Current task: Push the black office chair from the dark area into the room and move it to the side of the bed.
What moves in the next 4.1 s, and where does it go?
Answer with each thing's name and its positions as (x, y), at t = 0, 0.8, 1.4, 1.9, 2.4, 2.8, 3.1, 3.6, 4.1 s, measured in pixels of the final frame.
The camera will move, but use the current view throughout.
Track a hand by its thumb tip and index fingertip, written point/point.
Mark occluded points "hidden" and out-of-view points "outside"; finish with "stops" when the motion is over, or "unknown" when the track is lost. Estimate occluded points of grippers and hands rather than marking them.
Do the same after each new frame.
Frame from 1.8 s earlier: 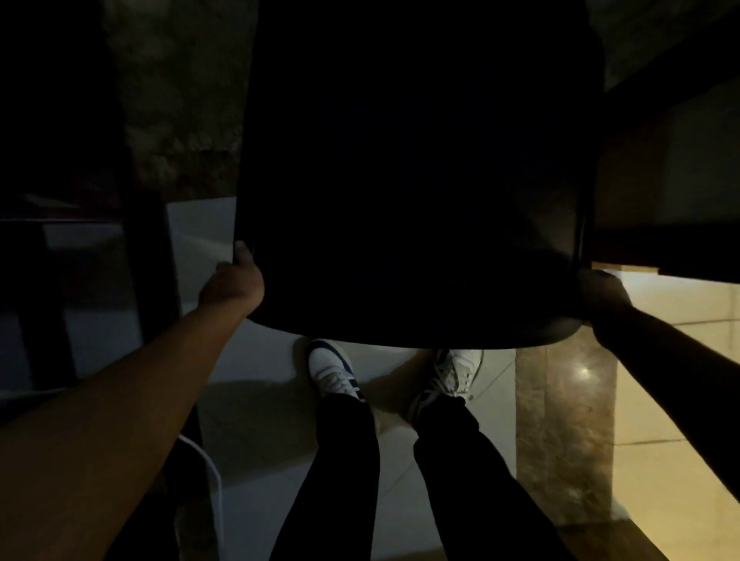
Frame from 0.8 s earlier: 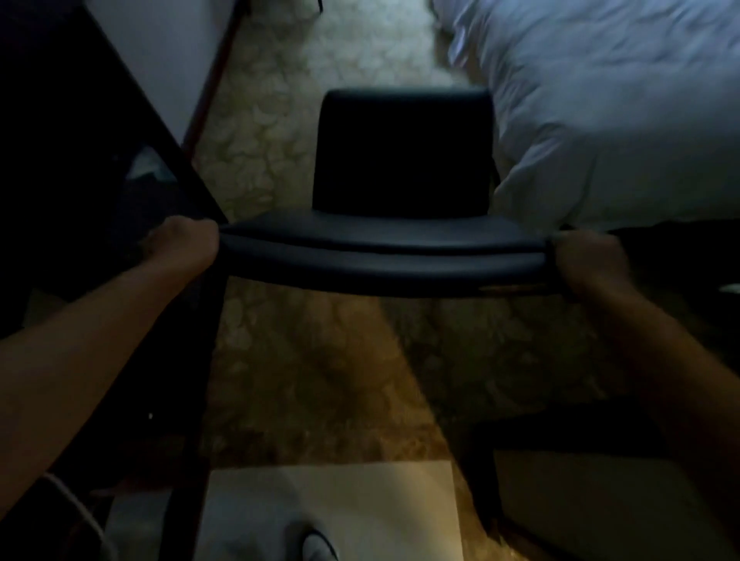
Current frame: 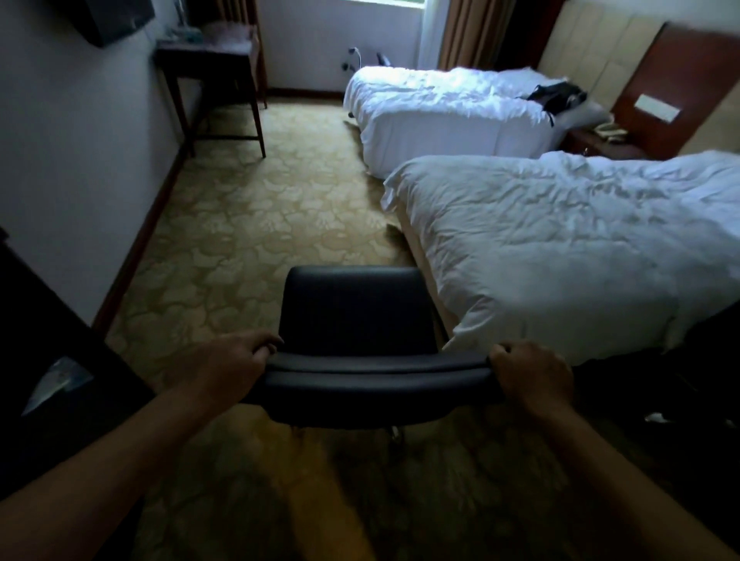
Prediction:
black office chair: (364, 353) (389, 258) (369, 214) (369, 200) (392, 165) (387, 142) (369, 126) (357, 103) (350, 79)
left hand: (264, 346)/(285, 343) (295, 229)/(288, 242) (311, 191)/(310, 195) (371, 171)/(360, 193) (392, 159)/(375, 163) (381, 132)/(363, 139) (370, 110)/(353, 122) (361, 88)/(345, 99) (351, 65)/(338, 76)
right hand: (497, 343)/(495, 353) (443, 231)/(447, 246) (417, 206)/(422, 220) (422, 184)/(425, 200) (414, 146)/(425, 165) (400, 121)/(414, 141) (395, 107)/(400, 121) (385, 85)/(389, 97) (372, 64)/(375, 76)

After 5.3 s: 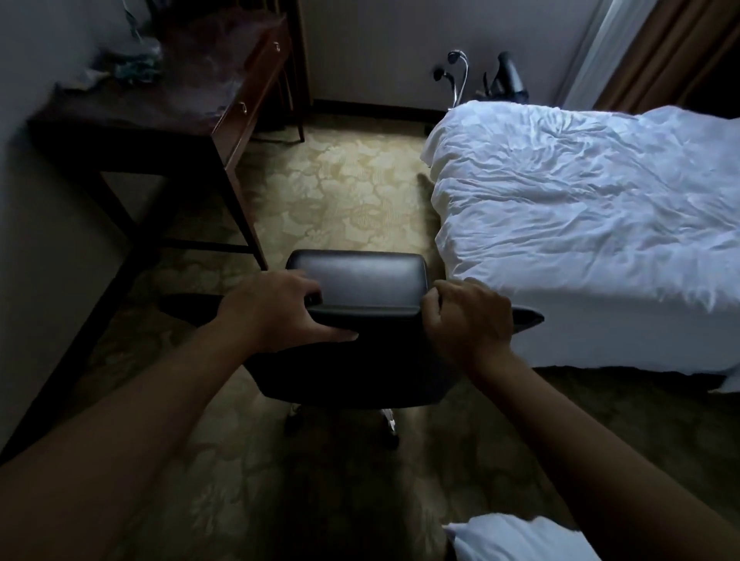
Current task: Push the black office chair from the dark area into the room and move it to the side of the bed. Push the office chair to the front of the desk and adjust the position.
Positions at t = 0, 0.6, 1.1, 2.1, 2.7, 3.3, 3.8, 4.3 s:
black office chair: (353, 345) (396, 190) (420, 129) (437, 85) (441, 76) (496, 93) (493, 91) (459, 83)
left hand: (355, 334)/(318, 309) (432, 180)/(387, 185) (458, 117)/(426, 128) (485, 74)/(469, 77) (473, 60)/(470, 78) (484, 49)/(470, 76) (486, 73)/(467, 87) (449, 56)/(428, 70)
right hand: (438, 288)/(446, 314) (473, 150)/(476, 167) (454, 101)/(455, 119) (481, 52)/(486, 57) (469, 62)/(479, 65) (492, 52)/(485, 65) (482, 58)/(480, 51) (440, 36)/(449, 30)

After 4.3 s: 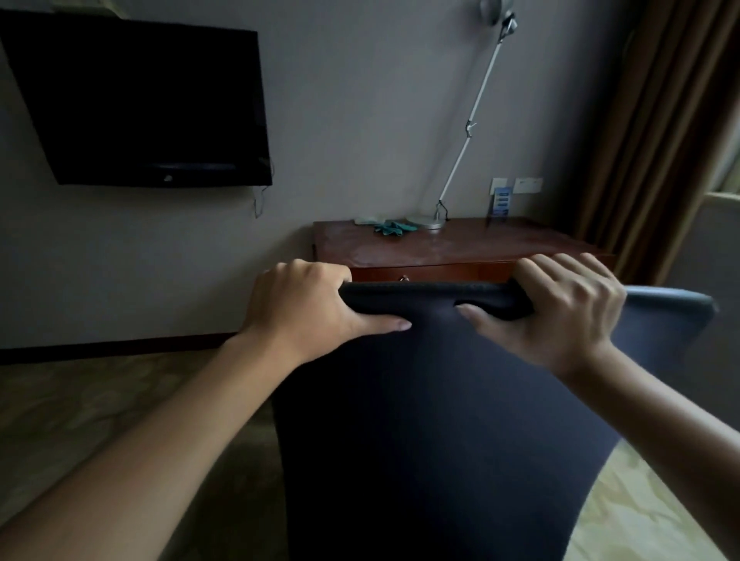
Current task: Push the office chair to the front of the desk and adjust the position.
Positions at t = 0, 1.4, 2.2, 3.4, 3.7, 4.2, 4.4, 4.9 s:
black office chair: (445, 428) (623, 409) (517, 314) (453, 265) (466, 237) (451, 215) (443, 211) (445, 209)
left hand: (412, 324)/(333, 308) (596, 306)/(496, 301) (507, 240)/(448, 241) (448, 209)/(410, 212) (448, 212)/(415, 214) (418, 215)/(402, 203) (412, 212)/(395, 202) (414, 216)/(401, 205)
right hand: (462, 285)/(532, 298) (603, 322)/(618, 254) (518, 260)/(540, 220) (465, 228)/(483, 198) (477, 220)/(478, 204) (463, 207)/(456, 205) (453, 206)/(449, 203) (459, 215)/(455, 208)

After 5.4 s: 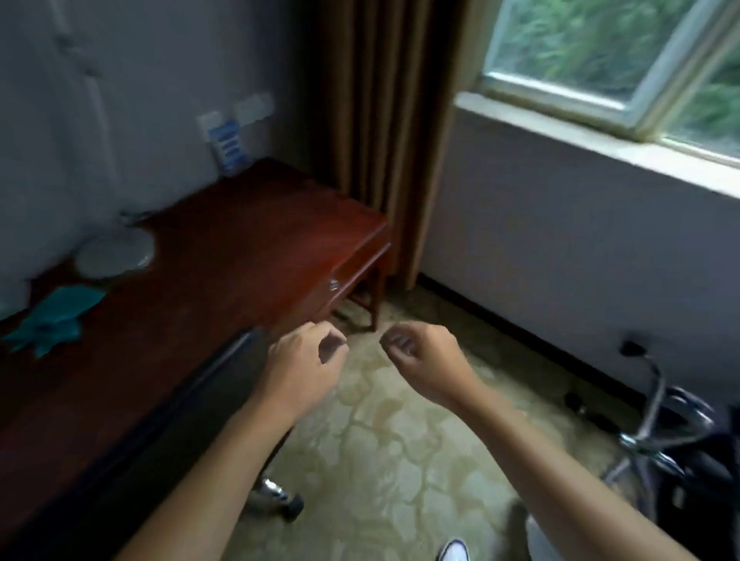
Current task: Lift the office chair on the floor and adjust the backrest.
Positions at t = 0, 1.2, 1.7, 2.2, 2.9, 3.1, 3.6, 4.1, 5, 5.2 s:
black office chair with worn seat: (688, 468) outside outside outside outside outside (730, 432) (725, 421) stops
left hand: (345, 345)/(344, 345) outside (710, 431)/(704, 418) (703, 427)/(704, 420) (694, 418)/(687, 411) (672, 407)/(662, 400) (626, 390)/(619, 385) (591, 379)/(585, 369) (574, 376)/(568, 367) (567, 373)/(562, 364)
right hand: (385, 343)/(381, 347) outside outside (699, 425)/(692, 438) (680, 425)/(668, 424) (663, 415)/(653, 416) (634, 396)/(636, 410) (634, 372)/(645, 382) (695, 377)/(737, 370) (689, 378)/(729, 370)

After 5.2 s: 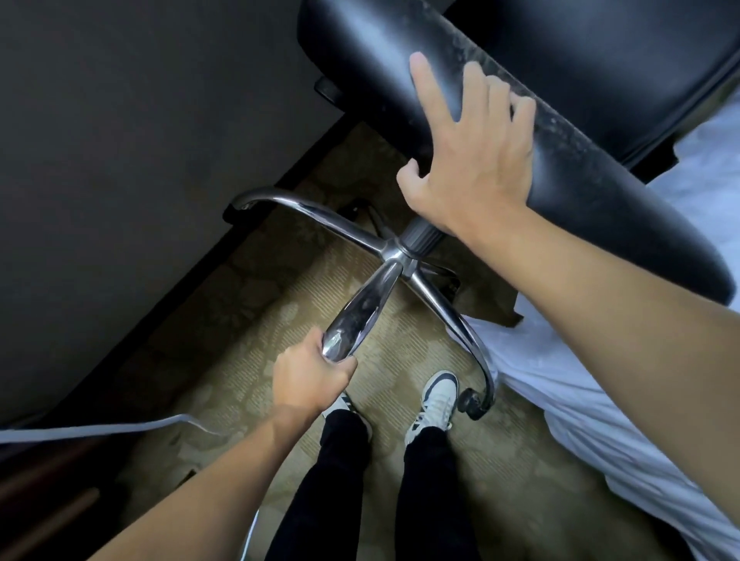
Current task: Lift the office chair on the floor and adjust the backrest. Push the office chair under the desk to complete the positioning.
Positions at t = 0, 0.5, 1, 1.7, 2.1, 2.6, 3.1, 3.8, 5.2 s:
black office chair with worn seat: (532, 156) (483, 229) (447, 265) (402, 341) (384, 339) (327, 364) (297, 384) (310, 446) hidden
left hand: (346, 358)/(325, 358) (315, 395)/(292, 396) (306, 407)/(271, 388) (211, 334)/(217, 323) (194, 340)/(212, 338) (171, 400)/(178, 394) (176, 463)/(182, 457) outside/(198, 521) unknown
right hand: (422, 161)/(434, 59) (364, 262)/(359, 176) (324, 337)/(321, 260) (286, 441)/(249, 379) (307, 441)/(264, 396) (251, 476)/(217, 447) (264, 547)/(242, 489) (244, 560)/(229, 546) unknown

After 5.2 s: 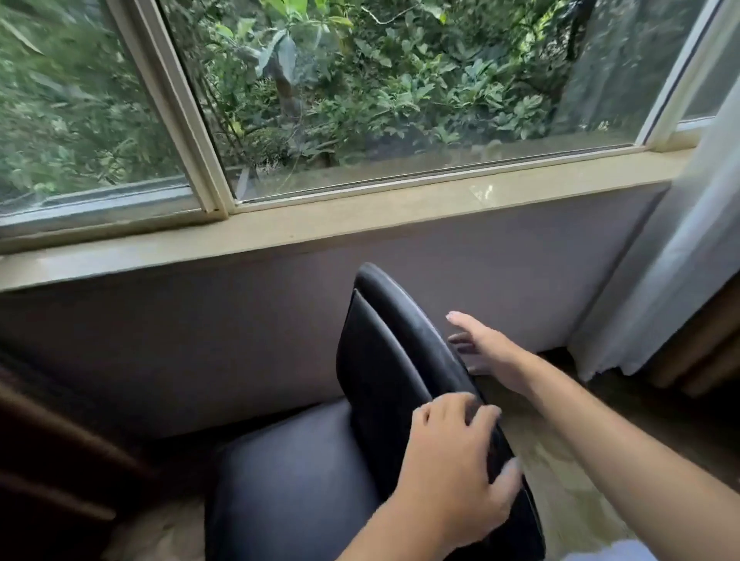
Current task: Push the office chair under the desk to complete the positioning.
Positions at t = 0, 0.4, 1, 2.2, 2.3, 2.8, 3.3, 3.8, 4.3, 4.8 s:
black office chair with worn seat: (370, 445) (353, 432) (247, 502) (156, 552) (169, 541) (208, 503) (209, 514) (186, 466) (177, 446) (160, 451)
right hand: (444, 318)/(441, 327) (389, 345)/(378, 307) (260, 398)/(266, 348) (156, 403)/(169, 397) (159, 388)/(179, 382) (190, 382)/(218, 378) (186, 358)/(212, 348) (142, 363)/(172, 352) (86, 348)/(121, 339) (94, 377)/(134, 370)

